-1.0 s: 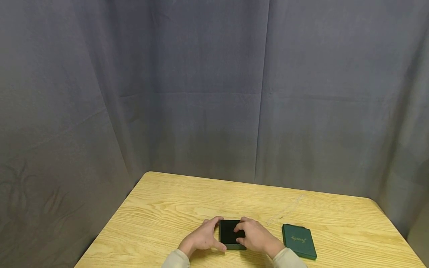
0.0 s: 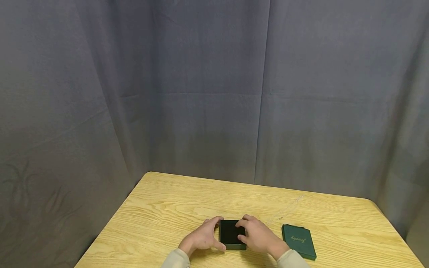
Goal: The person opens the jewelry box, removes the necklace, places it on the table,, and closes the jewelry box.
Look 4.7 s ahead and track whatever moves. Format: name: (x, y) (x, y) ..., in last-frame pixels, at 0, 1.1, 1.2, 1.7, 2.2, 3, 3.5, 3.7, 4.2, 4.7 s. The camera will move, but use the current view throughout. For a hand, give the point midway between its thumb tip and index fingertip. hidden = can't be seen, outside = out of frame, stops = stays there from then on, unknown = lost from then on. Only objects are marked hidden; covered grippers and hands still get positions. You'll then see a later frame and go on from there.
right hand: (236, 227) (260, 226) (263, 226) (272, 226) (279, 228) (291, 232) (294, 235) (295, 235) (296, 236) (297, 238)

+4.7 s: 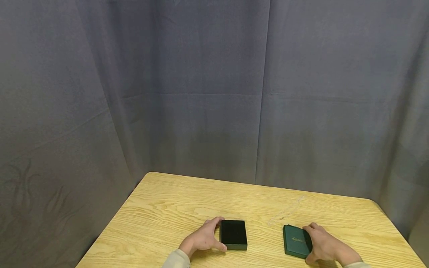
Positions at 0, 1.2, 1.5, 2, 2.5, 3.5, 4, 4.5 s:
green jewelry box lid with gold lettering: (300, 241) (290, 239) (289, 238) (285, 236) (283, 236) (278, 234) (273, 233) (267, 231)
right hand: (298, 239) (290, 235) (288, 234) (286, 233) (284, 232) (279, 230) (274, 229) (269, 227)

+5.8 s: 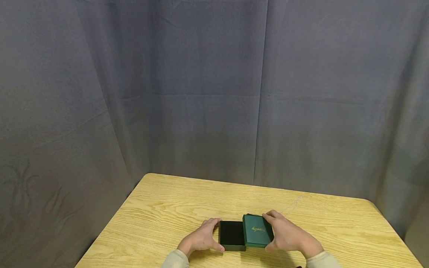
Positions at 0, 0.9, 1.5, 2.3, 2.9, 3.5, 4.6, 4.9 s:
green jewelry box lid with gold lettering: (257, 230) (253, 230) (250, 230) (246, 230) (244, 230) (242, 230) (237, 231) (236, 231)
right hand: (260, 226) (255, 225) (253, 225) (250, 225) (247, 225) (245, 225) (240, 227) (240, 226)

